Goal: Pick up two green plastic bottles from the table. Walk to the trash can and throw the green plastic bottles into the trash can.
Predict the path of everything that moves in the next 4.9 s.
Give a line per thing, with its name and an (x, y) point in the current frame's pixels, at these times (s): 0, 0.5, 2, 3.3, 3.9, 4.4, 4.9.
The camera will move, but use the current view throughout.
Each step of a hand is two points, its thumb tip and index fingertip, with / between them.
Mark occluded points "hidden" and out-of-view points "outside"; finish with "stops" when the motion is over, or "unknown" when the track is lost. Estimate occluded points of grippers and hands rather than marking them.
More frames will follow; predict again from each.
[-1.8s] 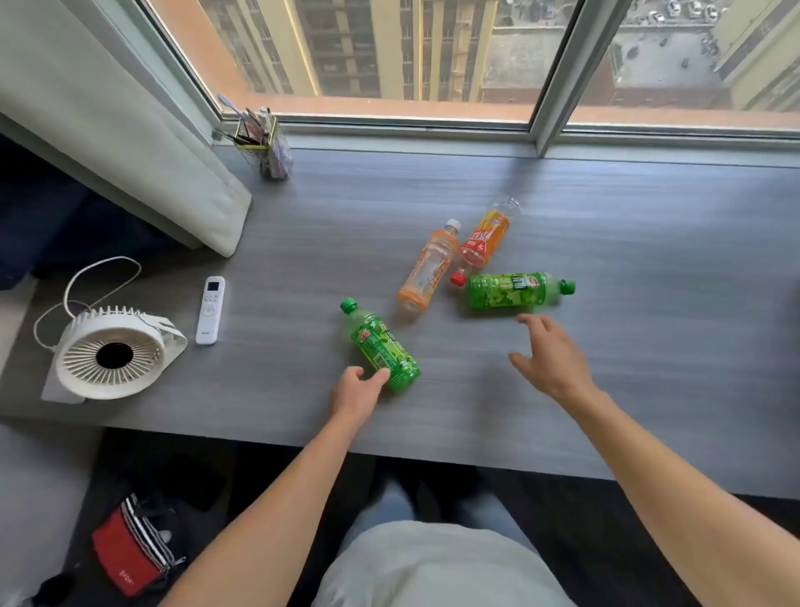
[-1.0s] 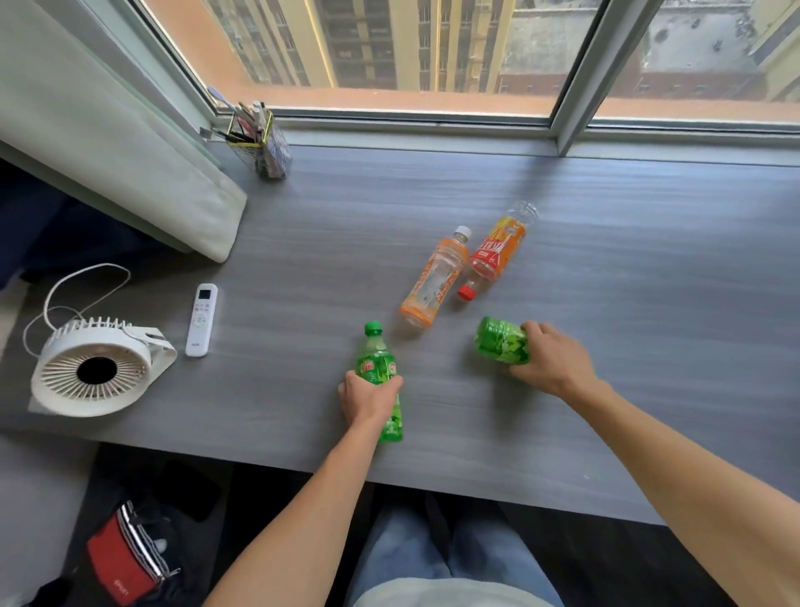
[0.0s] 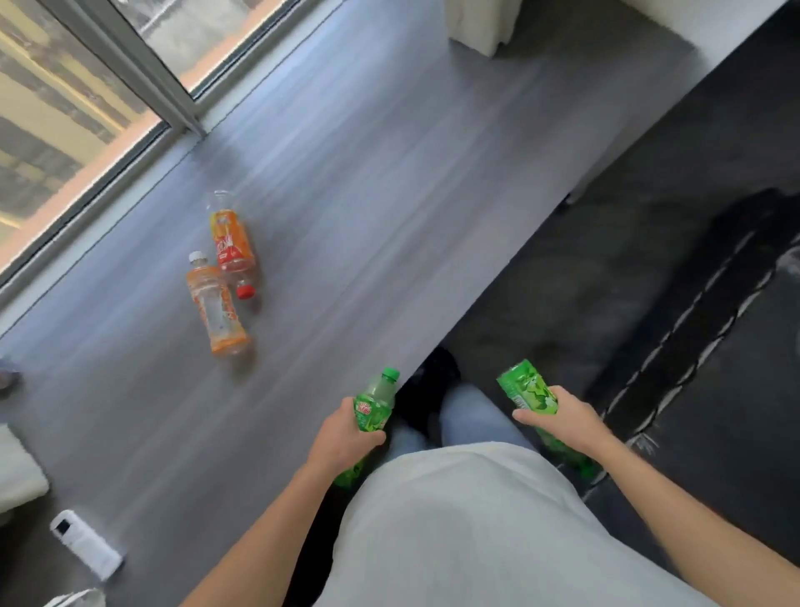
green bottle with red logo: (368, 426) (526, 335) outside outside outside outside outside
green bottle with leafy label: (548, 417) (671, 506) outside outside outside outside outside
left hand: (383, 437)/(364, 414) (537, 354)/(524, 326) outside/(793, 118) outside outside outside outside
right hand: (516, 411)/(537, 405) (636, 485)/(636, 489) outside outside outside outside outside

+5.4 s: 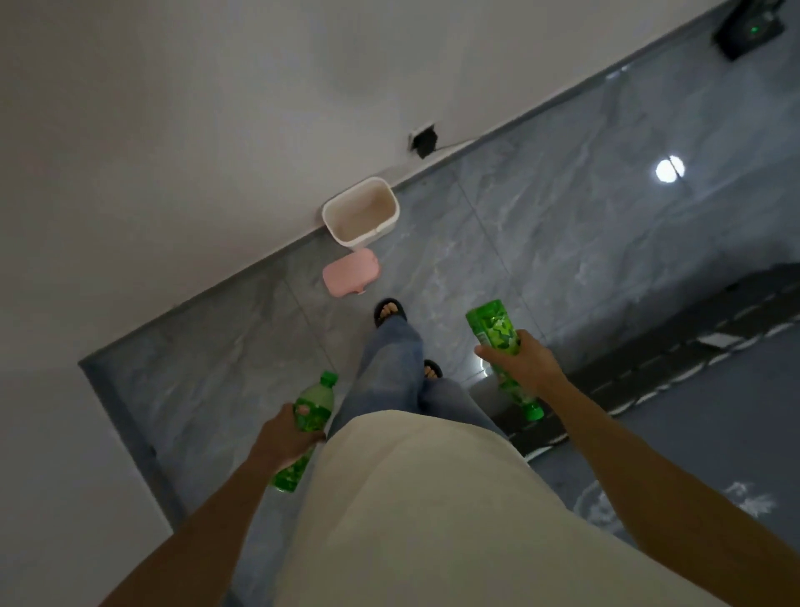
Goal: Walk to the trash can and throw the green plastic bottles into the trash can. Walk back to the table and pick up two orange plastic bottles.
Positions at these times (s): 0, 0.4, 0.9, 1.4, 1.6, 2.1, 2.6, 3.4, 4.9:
green bottle with red logo: (305, 432) (321, 314) (345, 237) (339, 239) (338, 239) (341, 237) (346, 222) (364, 222) (321, 241)
green bottle with leafy label: (504, 357) (517, 307) (443, 209) (366, 208) (361, 216) stops
left hand: (326, 438)/(298, 415) (349, 337)/(318, 323) (371, 266)/(346, 264) (359, 255)/(343, 251) (356, 249)/(341, 243) (362, 247)/(347, 235) (361, 232)/(343, 220) (377, 229)/(367, 218) (407, 446)/(421, 439)
right hand: (476, 347)/(501, 348) (485, 301)/(512, 297) (433, 224)/(441, 207) (363, 224)/(357, 204) (356, 233)/(350, 209) (362, 224)/(353, 213) (378, 226)/(376, 222) (387, 230)/(380, 226) (416, 264)/(433, 263)

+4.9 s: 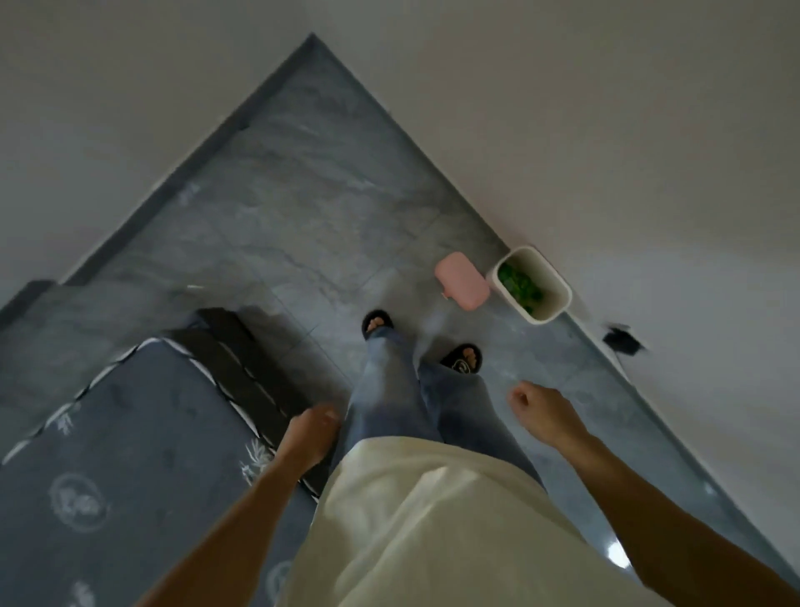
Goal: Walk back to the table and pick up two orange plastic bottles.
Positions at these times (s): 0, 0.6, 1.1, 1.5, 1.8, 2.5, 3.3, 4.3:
left hand: (329, 421)/(338, 432) (234, 418)/(244, 422) (148, 281)/(161, 281) (149, 331)/(163, 333) (104, 344)/(118, 343) outside outside outside
right hand: (514, 395)/(521, 414) (369, 296)/(371, 304) (342, 191)/(357, 201) (135, 127)/(146, 135) (28, 153)/(43, 157) outside outside outside

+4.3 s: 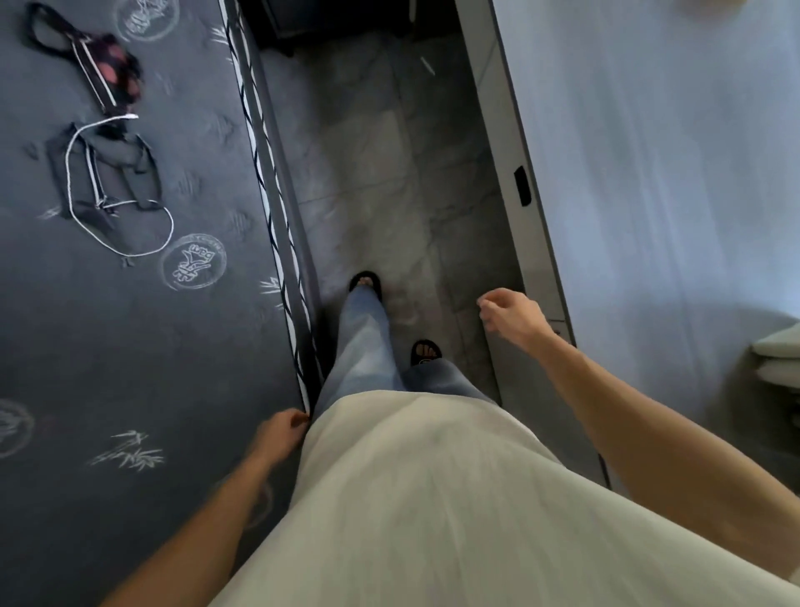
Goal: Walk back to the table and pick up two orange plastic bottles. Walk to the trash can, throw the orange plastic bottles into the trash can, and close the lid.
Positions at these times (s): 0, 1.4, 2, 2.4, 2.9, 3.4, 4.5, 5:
orange bottle with white cap: hidden outside outside outside outside outside outside (511, 125)
orange bottle with red cap: hidden outside outside outside outside outside (416, 103) (306, 158)
left hand: (306, 424)/(307, 423) (317, 52)/(320, 64) outside outside outside outside outside (495, 116)/(519, 133)
right hand: (484, 301)/(477, 304) (517, 52)/(508, 64) (525, 53)/(514, 59) outside/(659, 7) outside outside (439, 76)/(425, 118) (326, 133)/(307, 150)

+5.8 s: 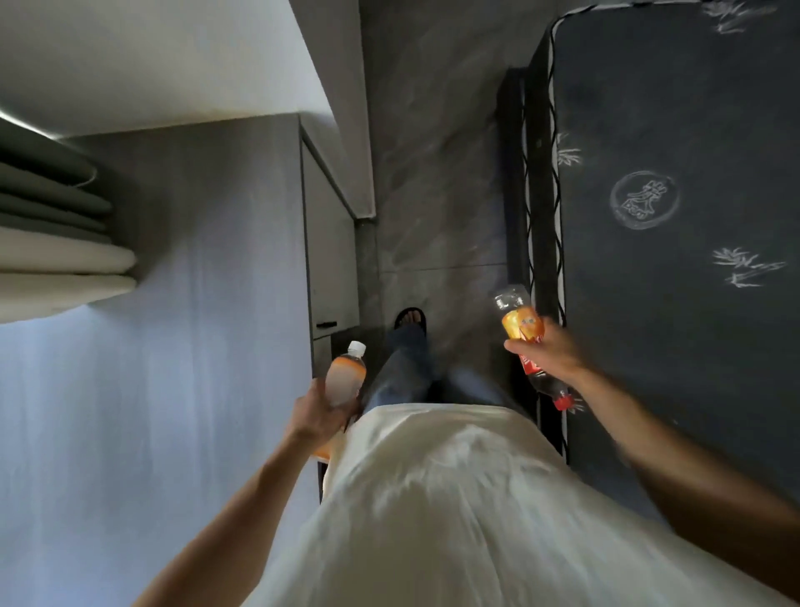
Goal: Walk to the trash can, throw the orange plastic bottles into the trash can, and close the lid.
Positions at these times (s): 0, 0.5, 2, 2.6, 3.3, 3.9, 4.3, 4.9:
orange bottle with white cap: (338, 399) (394, 203) outside outside outside outside outside outside
orange bottle with red cap: (532, 345) (585, 326) (632, 8) outside outside outside outside outside
left hand: (356, 402)/(330, 392) (416, 198)/(391, 185) outside outside outside outside outside outside
right hand: (503, 343)/(525, 334) (573, 321)/(579, 326) outside outside outside outside outside outside

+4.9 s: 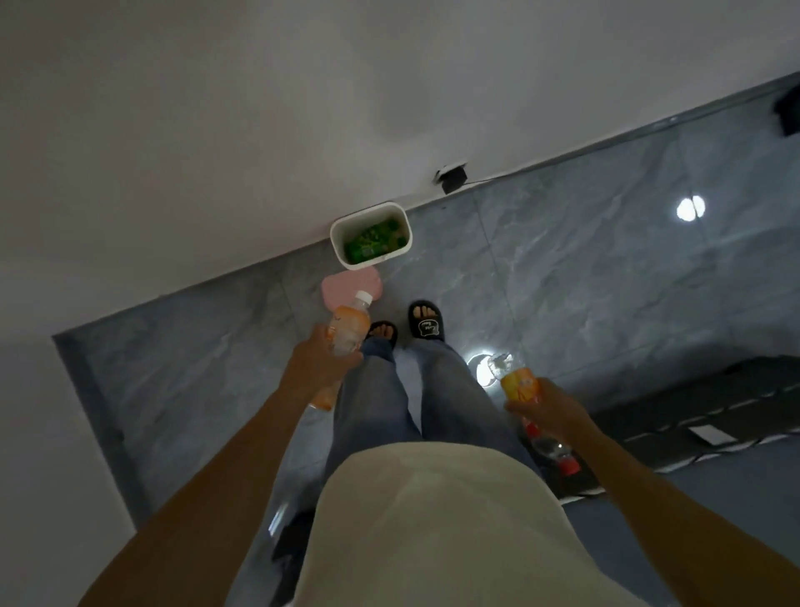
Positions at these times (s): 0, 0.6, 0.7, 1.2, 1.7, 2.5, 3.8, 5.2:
orange bottle with white cap: (342, 348) (355, 313) (354, 303) (355, 270) (357, 256) (377, 244) (382, 242) hidden
orange bottle with red cap: (532, 411) (419, 255) (400, 245) (380, 235) (378, 230) (371, 230) (371, 230) hidden
pink trash can lid: (351, 288) (351, 288) (351, 288) (351, 288) (351, 288) (351, 288) (349, 290) (371, 237)
left hand: (362, 356)/(328, 333) (365, 302)/(343, 301) (361, 293)/(342, 293) (362, 268)/(346, 261) (365, 254)/(348, 248) (382, 251)/(379, 238) (342, 317)/(345, 312) (371, 266)/(368, 243)
right hand: (503, 405)/(524, 397) (404, 270)/(410, 245) (390, 260)/(392, 236) (367, 249)/(361, 230) (372, 240)/(368, 228) (396, 260)/(387, 253) (372, 303)/(364, 300) (378, 261)/(375, 258)

